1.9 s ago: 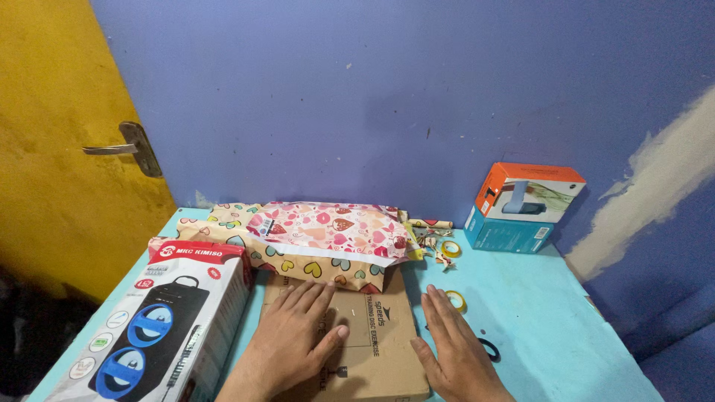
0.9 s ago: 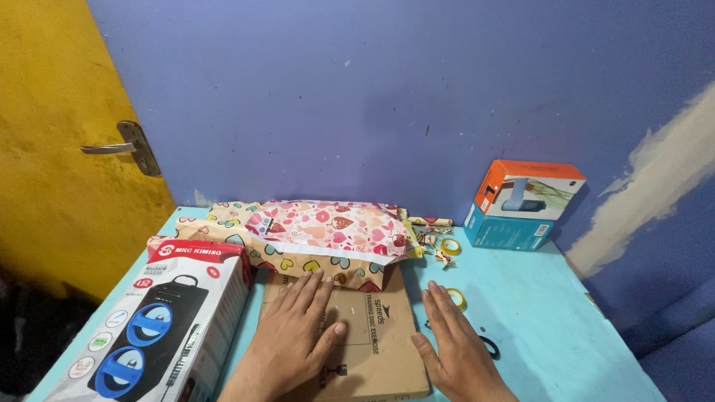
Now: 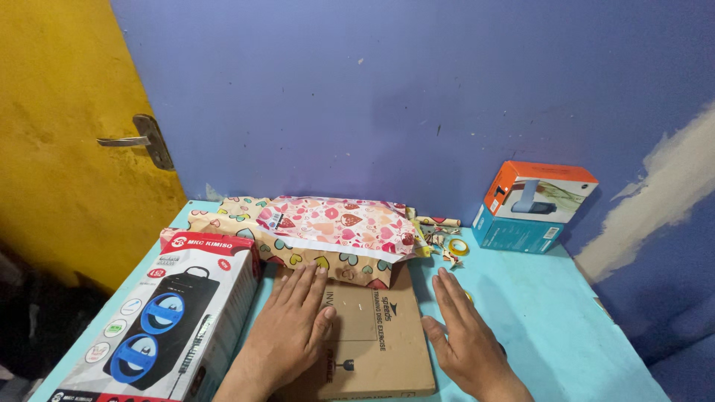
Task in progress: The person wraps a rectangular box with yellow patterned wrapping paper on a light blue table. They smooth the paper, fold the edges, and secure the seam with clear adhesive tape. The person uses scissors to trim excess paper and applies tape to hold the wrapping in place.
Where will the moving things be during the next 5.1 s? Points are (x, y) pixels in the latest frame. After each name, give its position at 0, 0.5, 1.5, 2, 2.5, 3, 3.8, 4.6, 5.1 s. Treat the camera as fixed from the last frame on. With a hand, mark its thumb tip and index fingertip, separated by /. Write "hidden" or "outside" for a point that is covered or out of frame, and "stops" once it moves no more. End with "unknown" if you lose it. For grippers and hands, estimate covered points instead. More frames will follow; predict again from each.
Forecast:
flat brown cardboard box: (349, 328) (349, 328) (345, 330) (374, 338) (479, 331) (547, 310) (559, 302) (556, 294) (556, 294)
left hand: (327, 310)/(318, 272) (315, 312)/(300, 277) (293, 319)/(269, 328) (321, 329)/(294, 339) (425, 336)/(401, 319) (503, 307)/(477, 291) (531, 301)/(508, 284) (428, 275)/(416, 242) (330, 279)/(311, 253)
right hand: (427, 320)/(439, 280) (422, 324)/(433, 285) (414, 333)/(417, 315) (446, 358)/(447, 332) (549, 361)/(548, 339) (610, 339)/(606, 319) (620, 327)/(615, 313) (508, 289)/(522, 257) (388, 286)/(390, 250)

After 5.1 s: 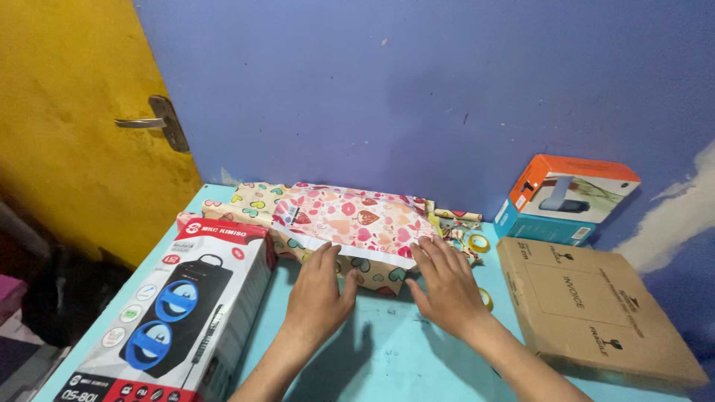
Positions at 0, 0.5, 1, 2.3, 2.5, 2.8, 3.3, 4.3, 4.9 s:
flat pink heart-patterned paper sheet: (352, 222) (358, 221) (381, 243) (570, 292) (576, 293) (582, 295) (573, 283) (582, 293) (568, 293)
left hand: (353, 272)/(334, 244) (341, 263)/(311, 236) (346, 259)/(319, 253) (501, 324)/(487, 305) (513, 318)/(470, 277) (566, 321)/(556, 274) (574, 357)/(561, 292) (560, 304)/(535, 252) (551, 293)/(522, 243)
right hand: (411, 283)/(416, 246) (413, 257)/(406, 241) (438, 299)/(432, 292) (653, 374)/(631, 331) (667, 378)/(642, 327) (670, 317)/(679, 310) (641, 326)/(660, 308) (552, 274)/(567, 250) (562, 279)/(591, 256)

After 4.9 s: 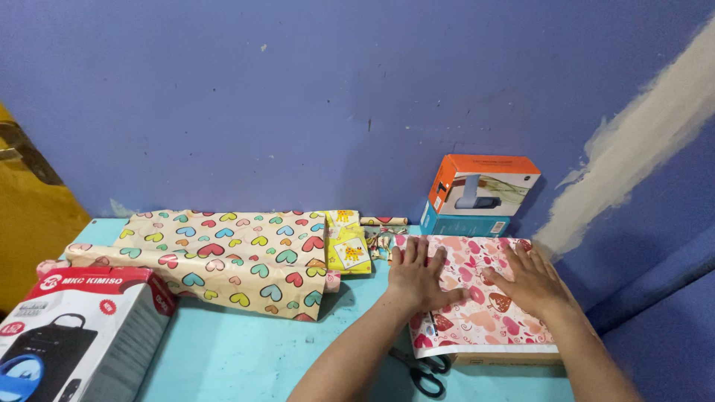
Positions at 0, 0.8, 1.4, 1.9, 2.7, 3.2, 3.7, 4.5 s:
cream paper with multicolored hearts: (218, 259) (218, 259) (232, 264) (212, 255) (190, 219) (210, 289) outside outside
rolled pink heart-patterned wrapping paper: (332, 280) (332, 280) hidden hidden (396, 237) (464, 251) (477, 231) (380, 255)
left hand: (470, 297)/(441, 246) (301, 321)/(282, 250) (214, 289)/(221, 261) (184, 242)/(192, 231) (183, 209)/(183, 203) (243, 264)/(235, 233) (391, 278)/(387, 220) (365, 287)/(347, 257)
right hand: (486, 274)/(510, 246) (410, 273)/(433, 224) (328, 308)/(308, 263) (341, 241)/(333, 224) (511, 220)/(511, 216) (569, 251)/(583, 243) (628, 230)/(646, 223) (568, 221)/(530, 225)

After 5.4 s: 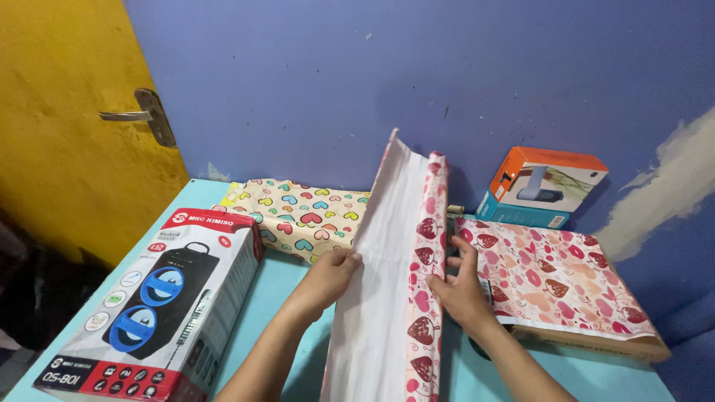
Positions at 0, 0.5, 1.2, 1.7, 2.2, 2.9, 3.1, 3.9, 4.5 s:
rolled pink heart-patterned wrapping paper: (391, 279) (362, 289) (365, 286) (361, 286) (394, 254) (453, 254) (461, 255) (437, 289) (429, 299)
left hand: (359, 254)/(365, 269) (330, 261)/(328, 278) (288, 271)/(281, 269) (286, 277)/(280, 281) (304, 237)/(301, 240) (366, 238)/(365, 231) (369, 243)/(366, 231) (403, 267)/(394, 265) (409, 267)/(423, 274)
right hand: (430, 277)/(453, 239) (415, 321)/(391, 307) (453, 314)/(441, 310) (449, 324)/(444, 320) (503, 294)/(489, 277) (540, 250)/(550, 231) (545, 254)/(543, 239) (463, 271)/(474, 260) (439, 292)/(450, 274)

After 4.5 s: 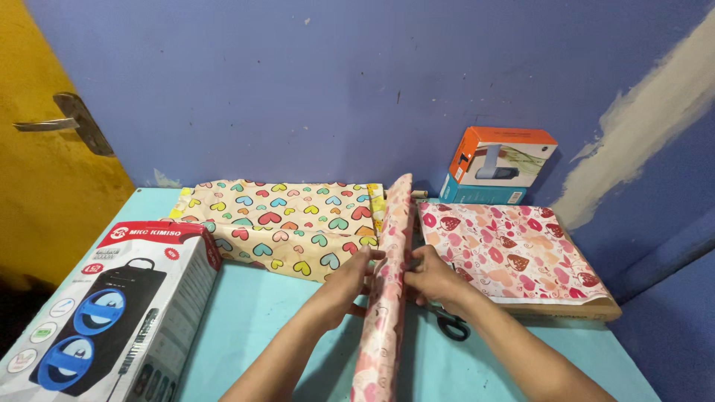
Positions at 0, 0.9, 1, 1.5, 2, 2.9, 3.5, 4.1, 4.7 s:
cream paper with multicolored hearts: (279, 226) (279, 226) (279, 226) (279, 226) (279, 226) (279, 226) (280, 226) (294, 182) (334, 144)
rolled pink heart-patterned wrapping paper: (389, 285) (466, 223) (487, 217) (544, 189) (507, 189) (484, 182) (457, 218) (457, 218) (505, 225)
left hand: (365, 256)/(381, 261) (413, 273)/(424, 209) (417, 252)/(445, 204) (405, 223)/(413, 203) (424, 222)/(430, 198) (367, 275)/(359, 230) (297, 255)/(305, 217) (259, 167)/(260, 146) (265, 127)/(256, 99)
right hand: (401, 276)/(411, 258) (479, 237)/(468, 196) (491, 235)/(476, 195) (538, 222)/(546, 196) (546, 230)/(536, 211) (476, 224)/(464, 198) (357, 240)/(364, 221) (397, 177)/(396, 155) (455, 261)/(465, 228)

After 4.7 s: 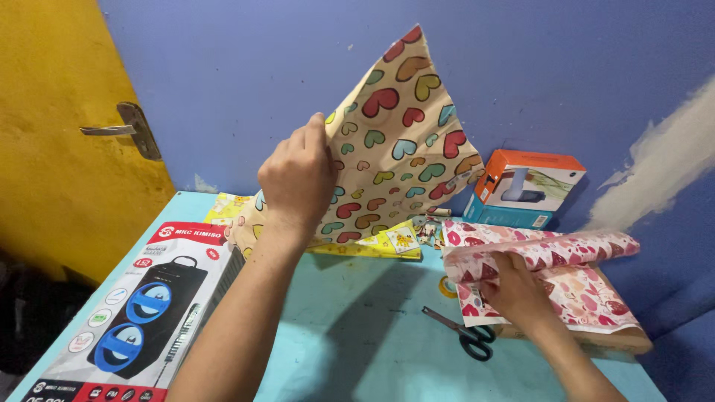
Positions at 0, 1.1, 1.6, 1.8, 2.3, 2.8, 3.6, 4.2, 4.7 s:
cream paper with multicolored hearts: (380, 162) (421, 267) (557, 283) (537, 296) (556, 266) (546, 292) (566, 282) (562, 288) (551, 295)
rolled pink heart-patterned wrapping paper: (542, 254) (659, 261) stops
left hand: (321, 142)/(317, 117) (482, 356)/(456, 279) (447, 301)/(408, 267) (461, 298)/(428, 282) (468, 251)/(465, 239) (449, 253)/(439, 251) (438, 231)/(433, 241) (457, 221)/(452, 238) (454, 297)/(462, 269)
right hand: (485, 286)/(496, 253) (538, 264)/(524, 230) (697, 305)/(698, 272) (667, 325)/(662, 306) (676, 316)/(671, 312) (635, 306)/(673, 290) (475, 304)/(500, 263) (480, 310)/(493, 274) (668, 316)/(676, 311)

